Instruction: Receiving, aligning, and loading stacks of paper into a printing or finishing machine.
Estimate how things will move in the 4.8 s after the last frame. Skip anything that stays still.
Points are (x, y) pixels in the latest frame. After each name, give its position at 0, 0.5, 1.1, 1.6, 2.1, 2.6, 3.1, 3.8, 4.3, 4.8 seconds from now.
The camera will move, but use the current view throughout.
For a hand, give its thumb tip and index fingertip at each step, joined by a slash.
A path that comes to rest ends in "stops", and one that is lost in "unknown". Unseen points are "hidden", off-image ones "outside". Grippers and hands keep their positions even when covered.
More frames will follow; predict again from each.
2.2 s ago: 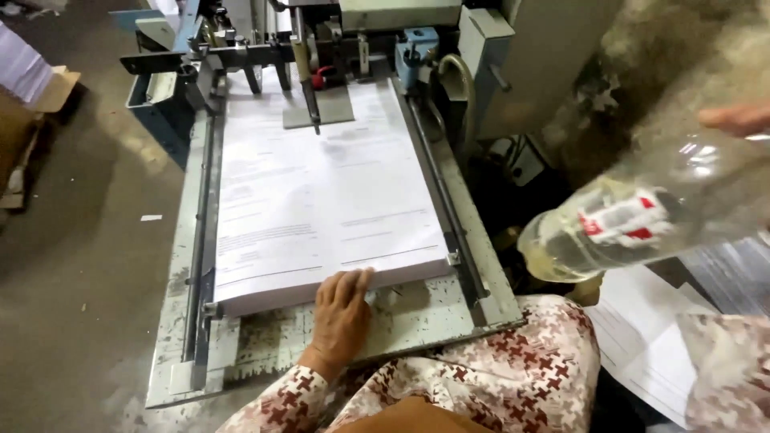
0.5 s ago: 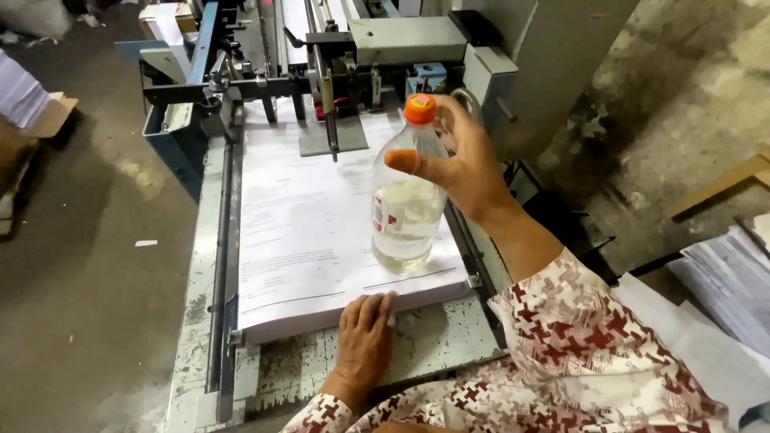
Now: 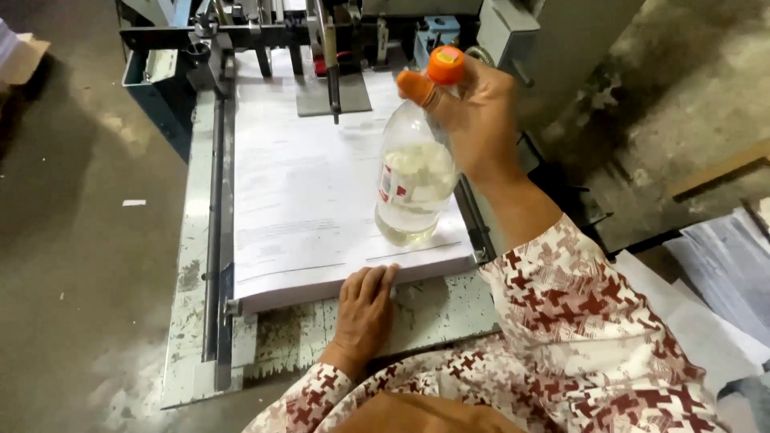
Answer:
clear plastic bottle with orange cap: (419, 162) (495, 80) (423, 166) stops
left hand: (377, 299)/(394, 268) (378, 297)/(394, 265) (377, 297)/(393, 263) (383, 294)/(393, 265) (370, 300)/(390, 277) (339, 344)/(307, 358) (246, 347)/(233, 377) (364, 379)/(360, 333) (419, 406)/(422, 373) (426, 382)/(440, 365)
right hand: (408, 83)/(436, 95) outside (413, 86)/(431, 92) (638, 203)/(584, 169) (634, 281)/(601, 282) (569, 279)/(561, 290) (570, 320)/(562, 304) (483, 372)/(455, 366) (441, 364)/(429, 360) (449, 364)/(438, 360)

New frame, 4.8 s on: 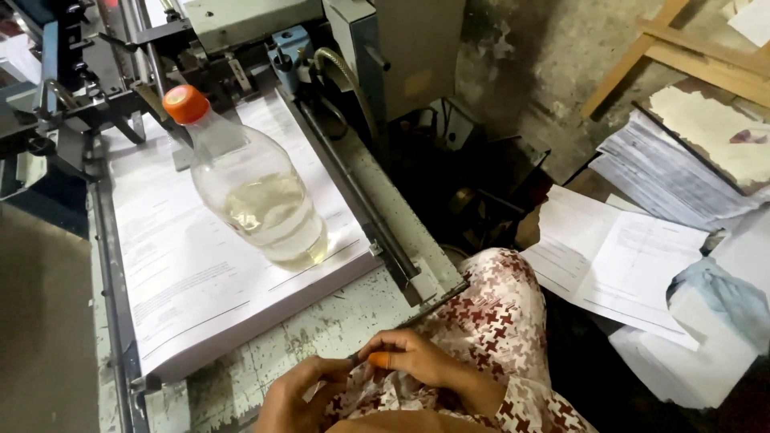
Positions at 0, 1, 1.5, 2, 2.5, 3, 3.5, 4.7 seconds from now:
left hand: (345, 389)/(353, 367) (302, 412)/outside unknown
right hand: (373, 362)/(363, 361) (358, 359)/(355, 370) (357, 369)/(356, 381) (365, 371)/(355, 369) (383, 195)/(394, 213) (385, 194)/(370, 211) (383, 193)/(368, 207) (384, 211)/(376, 225)

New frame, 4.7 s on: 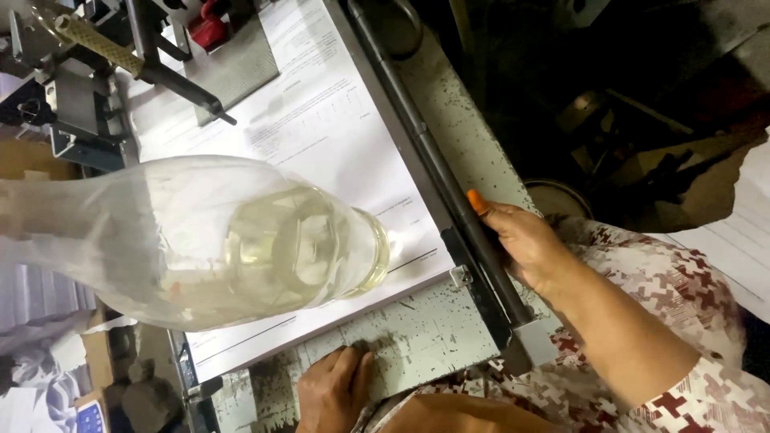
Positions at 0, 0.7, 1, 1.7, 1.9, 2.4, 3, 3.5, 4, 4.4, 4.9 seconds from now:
right hand: (474, 200)/(460, 219) (476, 200)/(460, 209) (475, 209)/(466, 200) (470, 214)/(466, 212) (475, 204)/(466, 206) (471, 206)/(467, 210) (462, 222)/(478, 237) (461, 219)/(484, 248) (459, 218)/(473, 248) (467, 178)/(465, 194) (401, 115)/(441, 142)

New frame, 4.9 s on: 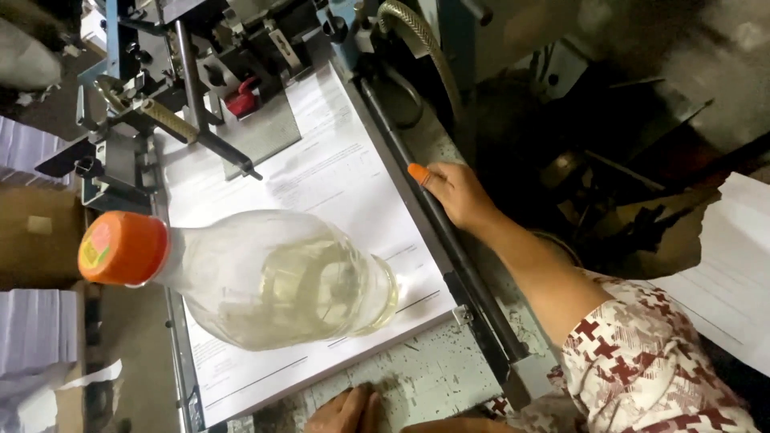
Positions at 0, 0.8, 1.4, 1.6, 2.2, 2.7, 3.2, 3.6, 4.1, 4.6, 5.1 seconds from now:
right hand: (413, 168)/(446, 190) (420, 167)/(445, 198) (425, 164)/(410, 192) (429, 177)/(421, 178) (429, 176)/(421, 187) (426, 197)/(431, 200) (425, 204)/(420, 201) (427, 202)/(421, 203) (425, 171)/(422, 195) (425, 174)/(421, 189) (421, 175)/(421, 190)

